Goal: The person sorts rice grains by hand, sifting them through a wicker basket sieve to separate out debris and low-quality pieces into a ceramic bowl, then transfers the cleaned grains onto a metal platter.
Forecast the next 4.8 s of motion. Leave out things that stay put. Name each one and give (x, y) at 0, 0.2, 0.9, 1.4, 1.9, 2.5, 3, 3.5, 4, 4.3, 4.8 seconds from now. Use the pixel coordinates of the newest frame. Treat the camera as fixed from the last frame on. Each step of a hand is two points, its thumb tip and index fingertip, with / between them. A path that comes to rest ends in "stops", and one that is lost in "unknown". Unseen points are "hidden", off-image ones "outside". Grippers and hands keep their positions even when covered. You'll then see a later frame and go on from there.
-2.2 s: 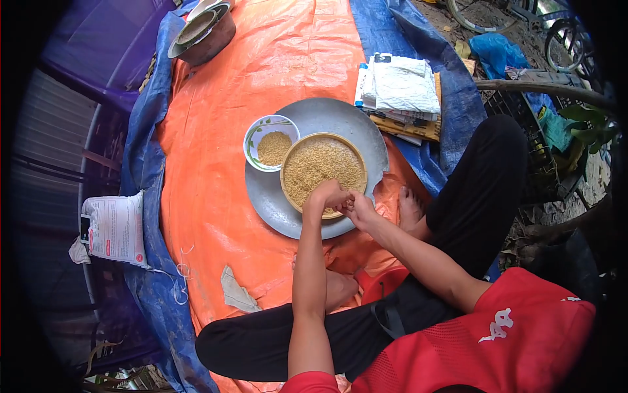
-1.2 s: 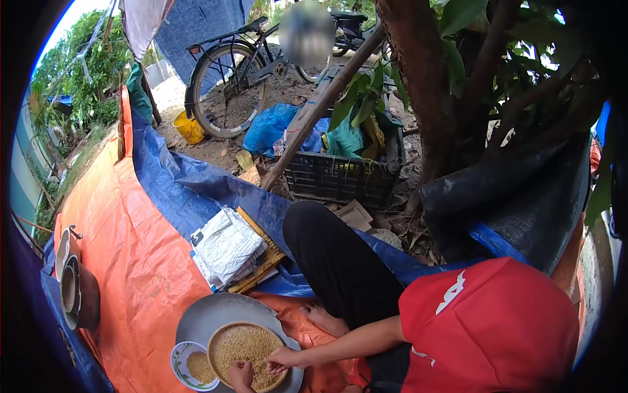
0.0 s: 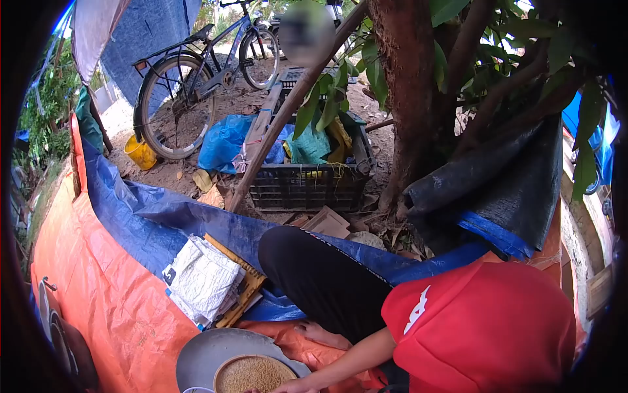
left hand: (255, 374)/(253, 376) (251, 371)/(249, 374) outside outside outside outside outside outside outside outside outside
right hand: (269, 384)/outside (266, 383)/outside (251, 392)/outside outside outside outside outside outside (252, 392)/outside (251, 388)/outside (251, 387)/outside

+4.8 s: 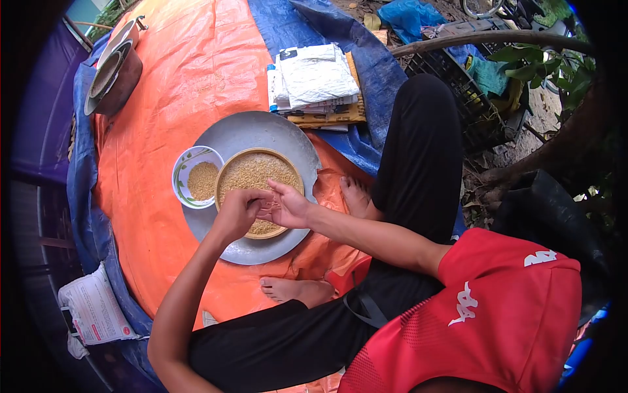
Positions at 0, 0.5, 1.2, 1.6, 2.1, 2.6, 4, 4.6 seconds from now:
left hand: (260, 203)/(270, 198) (260, 205)/(271, 200) (260, 209)/(268, 200) (258, 204)/(261, 195) (244, 197)/(246, 189) (228, 204)/(228, 197) (209, 203)/(207, 197) outside
right hand: (269, 179)/(250, 195) (269, 180)/(251, 195) (268, 180)/(249, 193) (267, 180)/(249, 194) (269, 178)/(249, 192) (273, 174)/(252, 186) (281, 164)/(252, 181) (354, 149)/(311, 150)

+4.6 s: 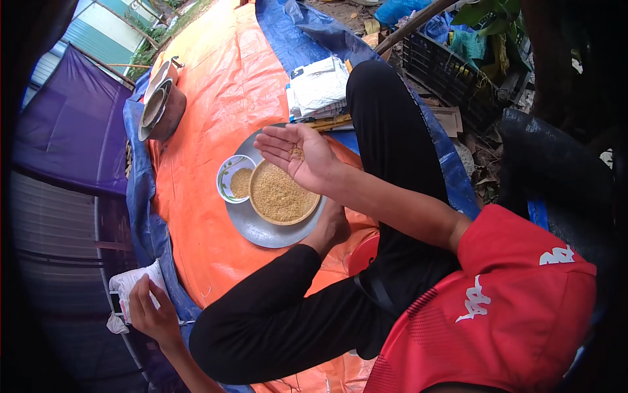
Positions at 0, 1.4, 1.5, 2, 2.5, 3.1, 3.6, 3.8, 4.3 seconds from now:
left hand: (146, 283)/(144, 278) (248, 301)/(243, 298) (261, 278)/(258, 273) (282, 231)/(281, 228) (278, 213)/(278, 212) (294, 218)/(295, 218) stops
right hand: (289, 127)/(264, 132) (263, 155)/(240, 173) (263, 158)/(244, 177) (292, 170)/(279, 184) (295, 180)/(289, 194) (294, 179)/(288, 195) (280, 190)/(276, 206) (283, 193)/(280, 209) (291, 184)/(285, 199)

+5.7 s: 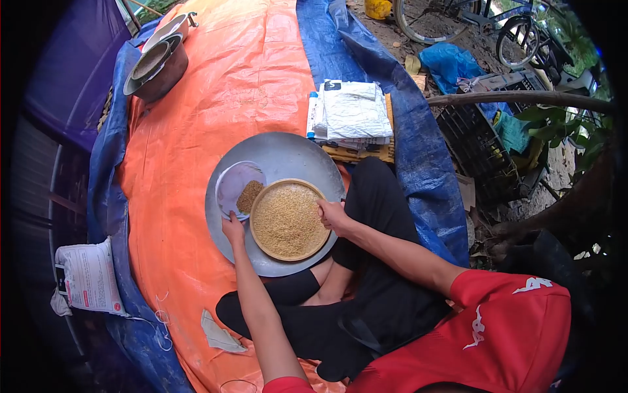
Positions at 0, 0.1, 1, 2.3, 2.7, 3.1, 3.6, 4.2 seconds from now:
round wicker sieve with rice grains: (290, 220) (291, 220) (284, 223) (290, 197) (291, 233) (285, 230) (289, 233) (288, 228)
white ceramic bowl with green leaf pattern: (241, 191) (241, 191) (232, 199) (228, 190) stops
left hand: (232, 210)/(228, 210) (232, 211)/(230, 210) (227, 220)/(233, 222) (229, 212)/(238, 211) (239, 249)/(256, 241) (247, 247)/(252, 239) (251, 251)/(256, 244) (254, 248)/(255, 245)
right hand: (316, 199)/(315, 214) (313, 185)/(318, 199) (293, 187)/(302, 188) (331, 175)/(335, 186) (315, 202)/(324, 205) (306, 202)/(317, 204) (309, 201)/(320, 205) (308, 192)/(316, 197)

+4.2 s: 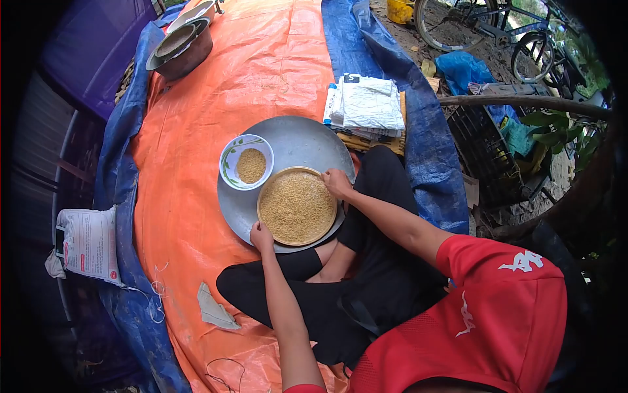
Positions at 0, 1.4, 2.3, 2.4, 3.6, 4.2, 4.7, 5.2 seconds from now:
left hand: (262, 223)/(263, 222) (288, 231)/(288, 231) (304, 220)/(300, 217) (307, 221)/(303, 218) (298, 225)/(295, 222) (299, 229)/(299, 228) stops
right hand: (320, 173)/(327, 179) (309, 204)/(305, 216) stops

